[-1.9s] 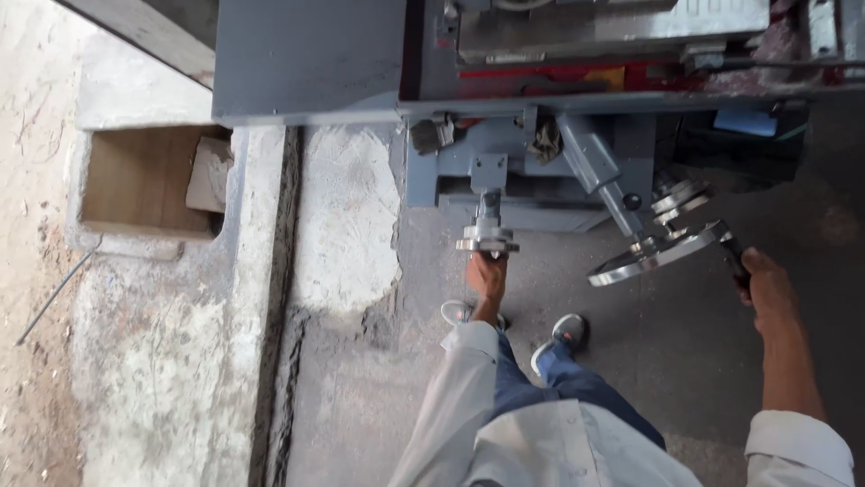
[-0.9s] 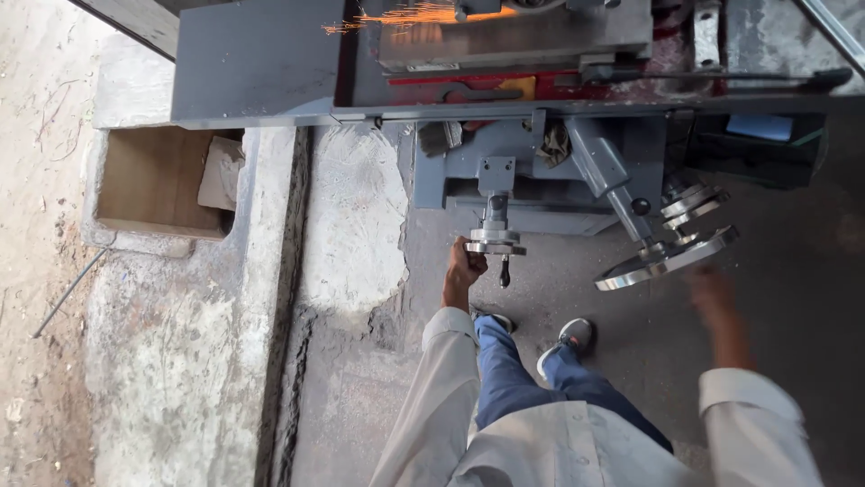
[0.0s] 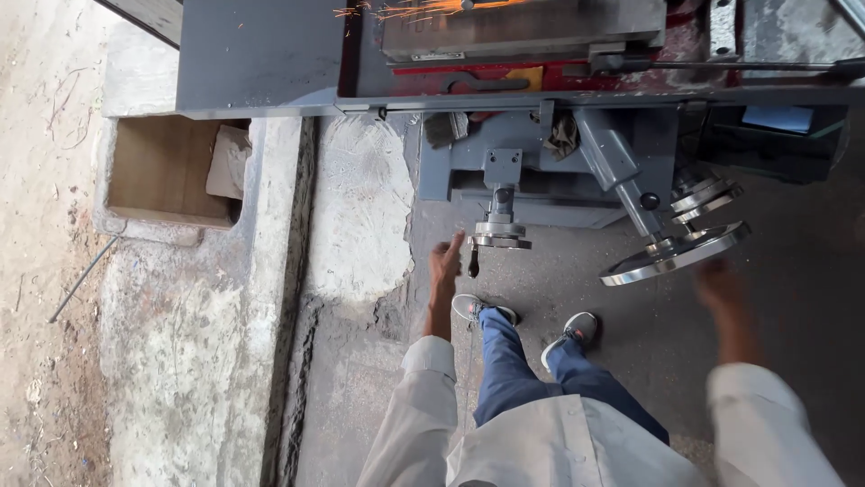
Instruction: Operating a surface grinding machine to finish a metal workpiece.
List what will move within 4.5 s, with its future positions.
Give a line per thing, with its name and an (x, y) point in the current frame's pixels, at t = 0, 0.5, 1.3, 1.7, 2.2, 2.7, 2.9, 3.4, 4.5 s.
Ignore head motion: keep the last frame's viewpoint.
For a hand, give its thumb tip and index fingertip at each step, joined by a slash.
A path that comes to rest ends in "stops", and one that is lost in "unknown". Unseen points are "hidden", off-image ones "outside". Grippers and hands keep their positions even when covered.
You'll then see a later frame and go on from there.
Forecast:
left hand: (465, 236)/(463, 249) (479, 231)/(486, 233) (495, 235)/(504, 243) (492, 230)/(509, 253) (500, 233)/(512, 248) (536, 251)/(520, 259) (478, 256)/(475, 246) (478, 227)/(478, 239) (463, 229)/(492, 236)
right hand: (696, 264)/(703, 274) (682, 264)/(685, 276) (628, 297)/(626, 318) (712, 277)/(710, 301) (728, 272)/(723, 298) (711, 281)/(709, 298) (702, 263)/(705, 275) (686, 273)/(695, 282) (750, 257)/(755, 269)

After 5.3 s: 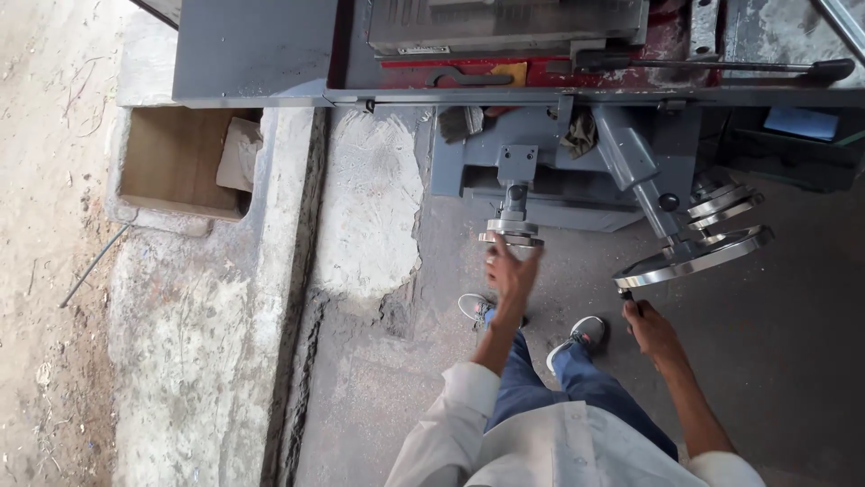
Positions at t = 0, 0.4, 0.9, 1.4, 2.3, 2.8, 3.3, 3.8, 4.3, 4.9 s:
large chrome handwheel with black crank handle: (692, 258) (687, 259) (687, 252) (676, 261) (682, 255) (691, 257) (726, 254) (703, 258) (672, 250) (678, 264)
small chrome handwheel with black handle: (511, 238) (509, 240) (507, 232) (504, 243) (503, 235) (510, 236) (535, 236) (521, 236) (500, 231) (501, 244)
left hand: (538, 251)/(487, 234) (491, 253)/(488, 253) (498, 246)/(522, 241) (532, 253)/(518, 244) (526, 253)/(514, 240) (485, 243)/(474, 232) (486, 233)/(482, 232) (494, 226)/(501, 234) (524, 253)/(477, 238) (524, 247)/(540, 256)
right hand: (627, 302)/(624, 321) (746, 264)/(753, 277) (732, 266)/(734, 274) (782, 263)/(767, 283) (650, 282)/(651, 292) (626, 300)/(622, 315) (684, 284)/(685, 299) (664, 286)/(668, 300) (742, 267)/(722, 293) (677, 300)/(663, 314)

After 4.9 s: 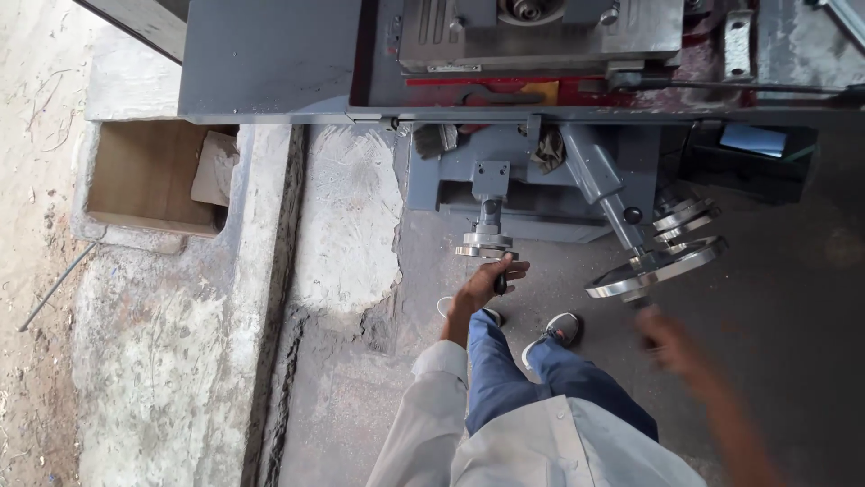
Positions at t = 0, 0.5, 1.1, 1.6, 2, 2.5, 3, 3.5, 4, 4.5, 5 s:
large chrome handwheel with black crank handle: (655, 268) (657, 266) (655, 260) (639, 271) (644, 260) (628, 266) (589, 280) stops
small chrome handwheel with black handle: (487, 250) (491, 250) (507, 242) (509, 251) (493, 253) (504, 235) (540, 218) (543, 211) (544, 206) (546, 209) (493, 236)
small chrome handwheel with wide dial collar: (685, 221) (685, 221) (685, 221) (685, 221) (685, 221) (685, 221) (681, 203) (687, 202) (703, 196) (671, 212) (695, 250)
left hand: (509, 252)/(524, 262) (511, 274)/(499, 273) (468, 270)/(461, 263) (491, 249)/(434, 228) (500, 246)/(442, 228) (482, 250)/(424, 228) (449, 255)/(387, 237) (445, 258)/(384, 237) (445, 258)/(385, 236) (447, 260)/(386, 239) (460, 259)/(404, 233)
right hand: (656, 303)/(643, 317) (648, 308)/(641, 324) (695, 286)/(697, 299) (660, 310)/(653, 317) (599, 310)/(599, 324) (716, 260)/(705, 290) (651, 224)/(672, 205) (634, 234)/(634, 225) (598, 241)/(666, 220) (592, 243)/(631, 239) (679, 283)/(681, 278)

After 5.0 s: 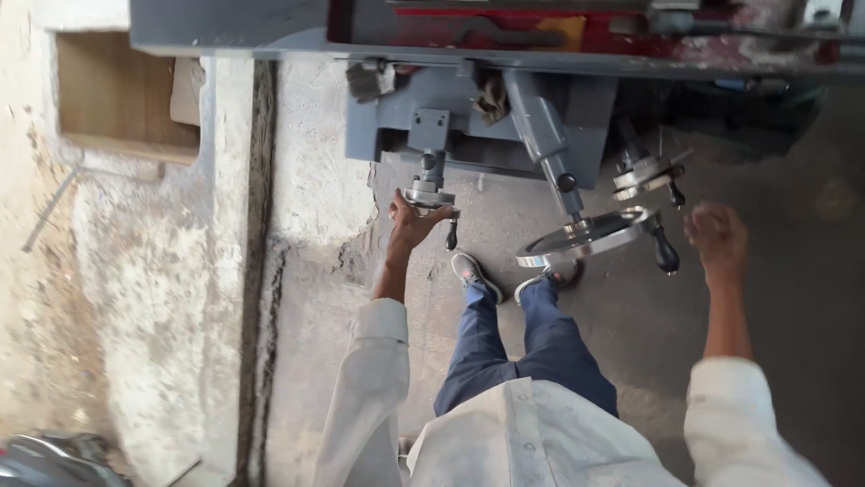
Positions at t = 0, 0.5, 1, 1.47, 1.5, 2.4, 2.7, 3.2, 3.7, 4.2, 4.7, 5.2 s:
large chrome handwheel with black crank handle: (585, 237) (620, 204) (681, 193) (679, 192) (677, 190) (675, 223) (672, 232) (676, 230) (686, 220) (689, 223) (669, 235) (677, 219)
small chrome handwheel with black handle: (428, 207) (366, 272) (366, 272) (366, 272) (366, 272) (485, 229) (485, 227) stops
left hand: (451, 212)/(392, 193) (427, 215)/(399, 180) (341, 226)/(327, 196) (206, 260)/(225, 215) (195, 262)/(217, 215) (523, 244)/(494, 240) (517, 223)/(514, 226) (523, 213)/(524, 240) (527, 213)/(524, 216) (531, 212)/(530, 228) (459, 207)/(513, 223) (521, 232)/(456, 211)
right hand: (688, 209)/(692, 203) (712, 158)/(684, 189) (786, 146)/(760, 162) (759, 144)/(773, 191) (735, 167)/(745, 202) (637, 248)/(643, 253) (746, 226)/(747, 234) (614, 262)/(611, 283) (663, 234)/(673, 225) (671, 236)/(684, 239) (777, 210)/(757, 239) (709, 212)/(720, 216)

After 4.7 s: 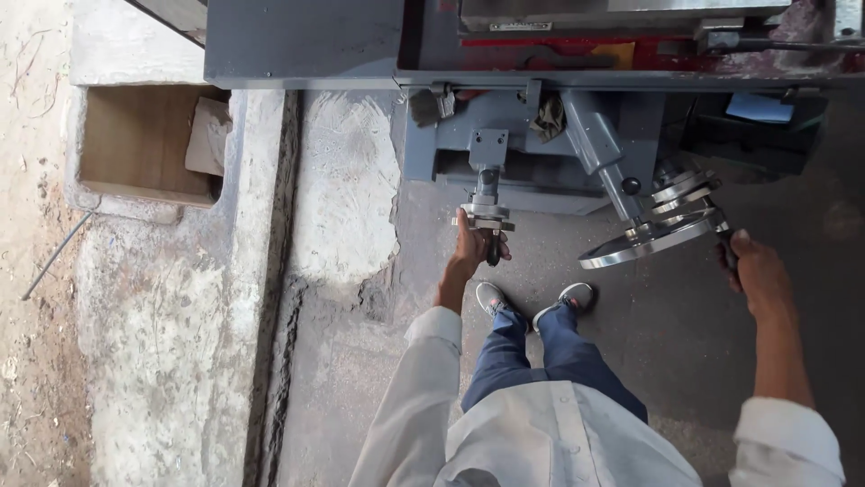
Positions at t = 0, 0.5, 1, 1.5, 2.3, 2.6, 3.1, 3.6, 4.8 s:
left hand: (458, 208)/(505, 228) (512, 236)/(455, 210) (501, 245)/(452, 216) (495, 245)/(455, 217) (486, 234)/(451, 214) (486, 237)/(452, 215) (473, 226)/(472, 222) (481, 212)/(450, 205) (468, 222)/(442, 213)
right hand: (736, 230)/(718, 256) (676, 236)/(684, 244) (671, 241)/(678, 245) (608, 278)/(602, 300) (711, 231)/(711, 249) (630, 274)/(617, 291) (657, 271)/(646, 291) (665, 260)/(653, 283) (662, 248)/(666, 263)

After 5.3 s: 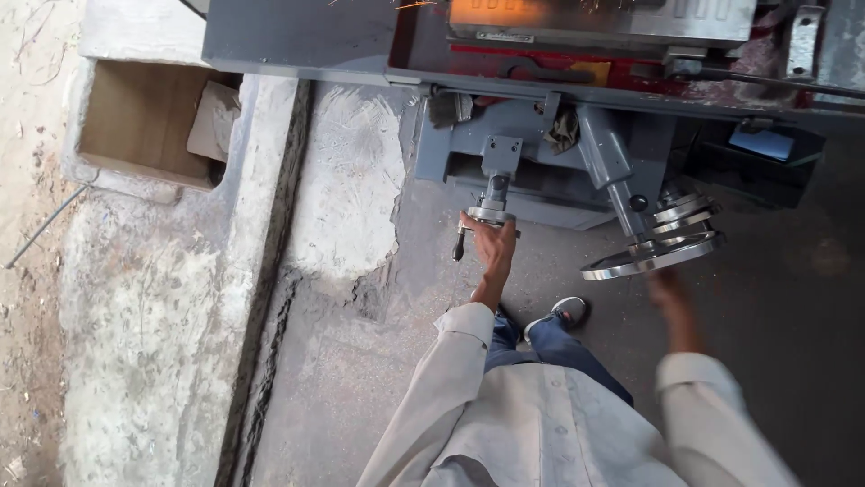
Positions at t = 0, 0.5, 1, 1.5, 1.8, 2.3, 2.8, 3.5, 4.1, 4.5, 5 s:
large chrome handwheel with black crank handle: (651, 257) (670, 264) (657, 254) (665, 265) (670, 273) (658, 258) (661, 259) (664, 253) (658, 259) (659, 263) (660, 266)
small chrome handwheel with black handle: (489, 226) (503, 232) (491, 228) (500, 230) (505, 236) (494, 227) (498, 225) (500, 222) (495, 227) (494, 230) (495, 235)
left hand: (511, 222)/(458, 216) (494, 224)/(475, 219) (505, 224)/(461, 219) (520, 229)/(468, 220) (508, 229)/(478, 225) (515, 225)/(462, 221) (517, 223)/(463, 219) (493, 214)/(500, 218) (516, 224)/(460, 219) (516, 226)/(459, 224) (506, 232)/(468, 231)
right hand: (657, 264)/(658, 278) (758, 265)/(739, 288) (686, 260)/(691, 266) (695, 268)/(694, 276) (634, 308)/(623, 325) (689, 264)/(686, 279) (690, 270)/(691, 276) (687, 289)/(668, 302) (628, 298)/(616, 316) (710, 285)/(699, 302) (701, 294)/(696, 310)

